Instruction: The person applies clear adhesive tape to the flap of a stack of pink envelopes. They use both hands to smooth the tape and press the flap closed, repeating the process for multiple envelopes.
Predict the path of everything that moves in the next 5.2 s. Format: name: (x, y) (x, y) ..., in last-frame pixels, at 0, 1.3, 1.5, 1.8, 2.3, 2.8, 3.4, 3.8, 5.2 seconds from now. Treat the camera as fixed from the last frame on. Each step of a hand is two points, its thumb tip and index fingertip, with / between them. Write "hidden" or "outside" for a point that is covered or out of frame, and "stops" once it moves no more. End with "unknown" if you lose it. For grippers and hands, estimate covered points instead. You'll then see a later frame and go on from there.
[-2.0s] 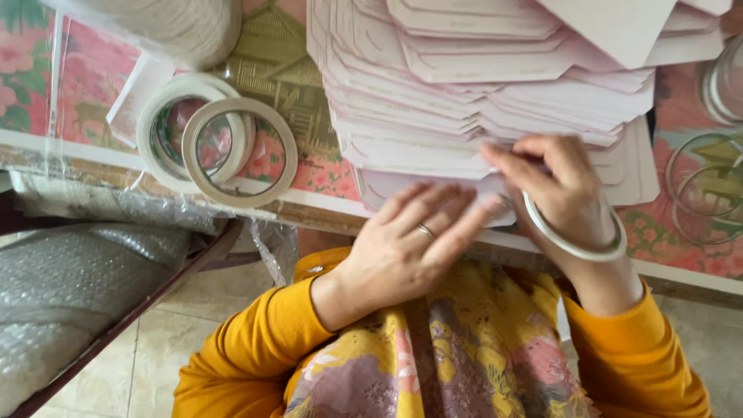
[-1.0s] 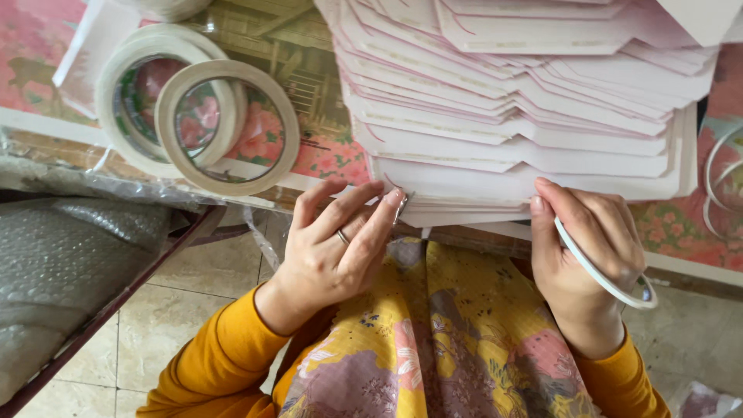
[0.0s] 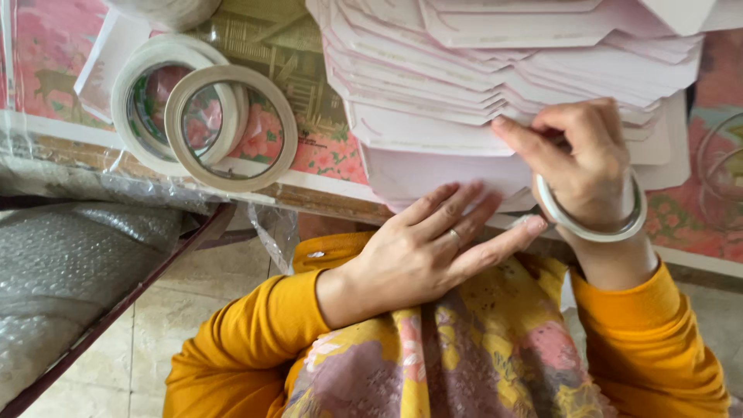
thin white tape roll: (592, 207) (591, 256) (657, 268) (587, 209) (575, 306) (547, 269) (599, 246) (603, 240) (614, 250)
left hand: (484, 248)/(532, 232) (503, 238)/(538, 203) (523, 286)/(566, 302) (498, 249)/(533, 218) (471, 218)/(481, 180) (364, 220)/(389, 198) (494, 258)/(534, 251) (487, 226)/(488, 169) (485, 237)/(539, 229)
right hand: (511, 125)/(495, 121) (517, 202)/(511, 185) (555, 192)/(575, 178) (510, 122)/(501, 119) (505, 246)/(495, 231) (490, 199)/(480, 180) (552, 174)/(524, 172) (525, 213)/(525, 173) (550, 245)/(537, 172)

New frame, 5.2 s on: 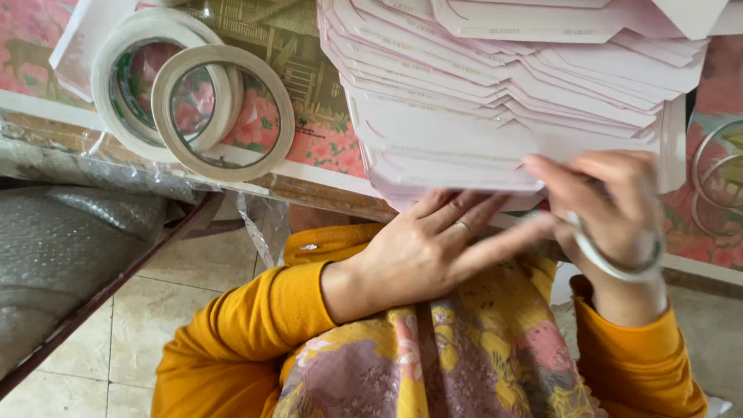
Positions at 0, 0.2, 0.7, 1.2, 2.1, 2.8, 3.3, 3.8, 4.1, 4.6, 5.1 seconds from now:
thin white tape roll: (615, 244) (603, 200) (562, 267) (597, 250) (606, 215) (526, 244) (595, 254) (605, 243) (612, 235) (532, 254) (589, 257)
stack of pink envelopes: (511, 107) (514, 99) (503, 107) (503, 107) (517, 90) (510, 98) (510, 98) (517, 94) (510, 97) (512, 110) (512, 110)
left hand: (485, 229)/(543, 222) (503, 243)/(547, 215) (430, 201)/(457, 162) (362, 208)/(378, 183) (466, 233)/(520, 200) (356, 228)/(375, 199) (419, 219)/(433, 185) (469, 245)/(517, 220) (483, 225)/(491, 159) (358, 226)/(380, 193) (408, 220)/(427, 183)
right hand: (551, 238)/(539, 163) (526, 112)/(511, 113) (487, 218)/(475, 198) (539, 180)/(543, 159) (552, 148)/(522, 127) (454, 198)/(438, 176) (533, 188)/(534, 175) (572, 171)/(519, 164) (518, 192)/(524, 154) (457, 204)/(444, 183) (534, 183)/(527, 179)

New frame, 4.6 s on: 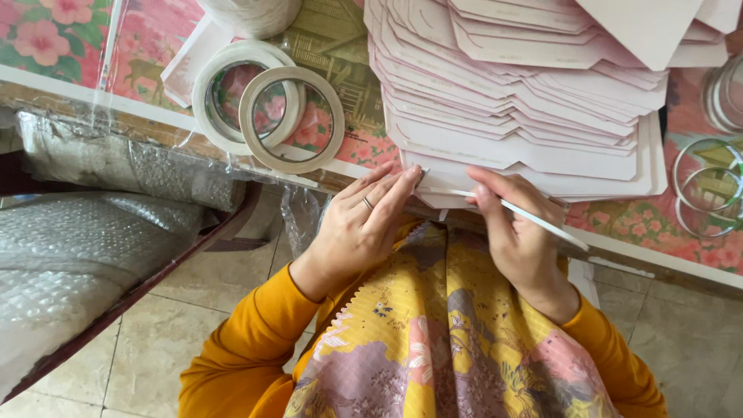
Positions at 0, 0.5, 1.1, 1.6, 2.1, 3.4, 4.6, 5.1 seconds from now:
thin white tape roll: (543, 224) (591, 235) (601, 233) (566, 235) (595, 238) (547, 222) (635, 244) (547, 219)
left hand: (399, 205)/(421, 174) (439, 204)/(455, 171) (485, 151)/(523, 118) (406, 194)/(431, 165) (419, 202)/(432, 178) (400, 206)/(419, 182) (484, 179)/(513, 147) (406, 205)/(423, 181)
right hand: (480, 188)/(469, 171) (542, 176)/(536, 174) (553, 174)/(551, 153) (511, 193)/(498, 180) (542, 180)/(549, 172) (488, 184)/(474, 173) (596, 199)/(588, 165) (483, 183)/(473, 171)

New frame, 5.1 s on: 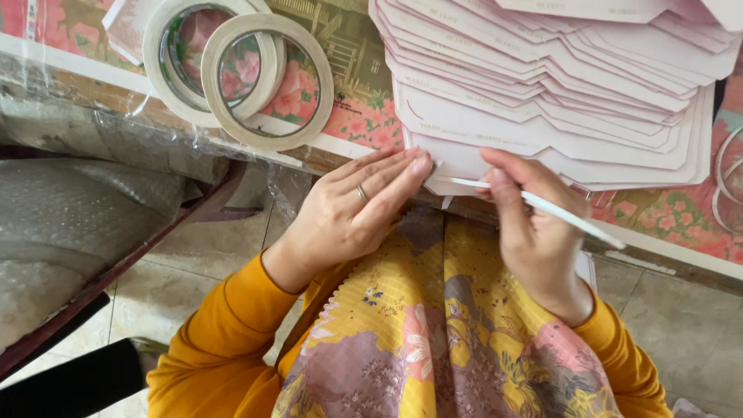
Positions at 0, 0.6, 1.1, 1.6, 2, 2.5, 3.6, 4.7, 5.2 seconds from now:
thin white tape roll: (571, 219) (575, 219) (575, 228) (659, 227) (631, 237) (606, 239) (644, 246) (653, 236) (670, 236)
stack of pink envelopes: (548, 93) (548, 93) (548, 93) (548, 93) (556, 91) (556, 95) (567, 89) stops
left hand: (403, 195)/(425, 168) (399, 200)/(418, 190) (415, 199)/(433, 179) (560, 204)/(627, 187) (525, 135)/(575, 98) (413, 175)/(449, 139) (528, 157)/(584, 136) (416, 186)/(446, 160) (527, 146)/(586, 121)
right hand: (496, 172)/(486, 155) (504, 171)/(488, 158) (506, 175)/(497, 156) (579, 173)/(561, 160) (581, 162)/(580, 139) (534, 188)/(522, 171) (604, 162)/(599, 157) (591, 170)/(597, 161) (614, 166)/(612, 152)

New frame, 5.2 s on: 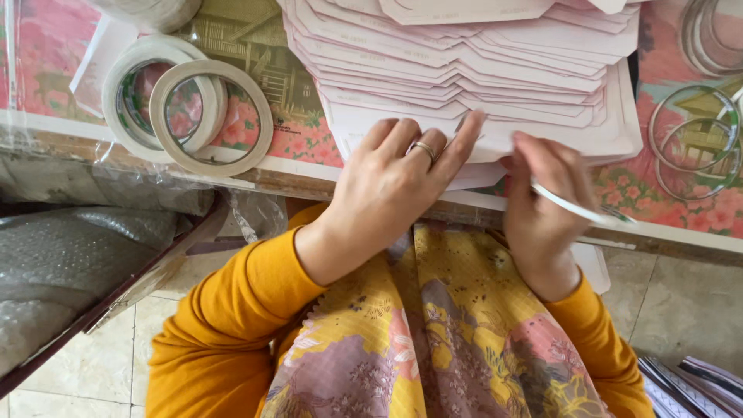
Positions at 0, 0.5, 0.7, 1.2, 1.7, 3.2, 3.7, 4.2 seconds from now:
thin white tape roll: (583, 207) (538, 248) (517, 204) (524, 177) (511, 155) (549, 207) (565, 216) (558, 204)
stack of pink envelopes: (467, 87) (466, 94) (456, 91) (445, 77) (450, 73) (466, 86) (470, 77) (471, 84)
left hand: (440, 140)/(480, 111) (463, 213)/(469, 139) (341, 174)/(366, 134) (338, 172)/(325, 129) (360, 170)/(358, 121) (461, 185)/(499, 148) (421, 151)/(454, 111) (422, 194)/(417, 137)
right hand: (524, 148)/(519, 136) (467, 200)/(466, 191) (452, 168)/(442, 154) (448, 129)/(448, 113) (464, 101)/(420, 89) (468, 156)/(471, 147) (506, 172)/(520, 113) (504, 155)/(506, 137)

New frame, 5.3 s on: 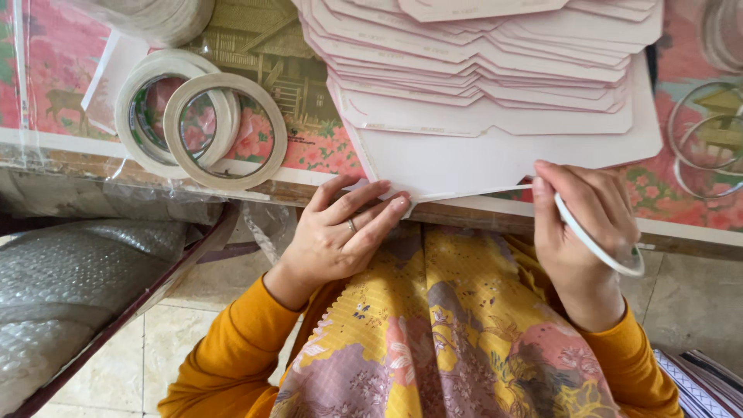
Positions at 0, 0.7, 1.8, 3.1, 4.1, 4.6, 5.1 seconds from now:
thin white tape roll: (599, 236) (608, 222) (516, 214) (599, 205) (561, 214) (579, 222) (636, 225)
left hand: (380, 224)/(403, 204) (454, 158)/(487, 133) (370, 239)/(391, 217) (476, 145)/(506, 124) (394, 185)/(424, 141) (371, 215)/(392, 190) (509, 151)/(582, 131)
right hand: (544, 173)/(541, 166) (547, 159)/(542, 151) (441, 193)/(431, 172) (535, 153)/(530, 138) (489, 187)/(477, 168) (519, 165)/(526, 156) (577, 159)/(572, 147)

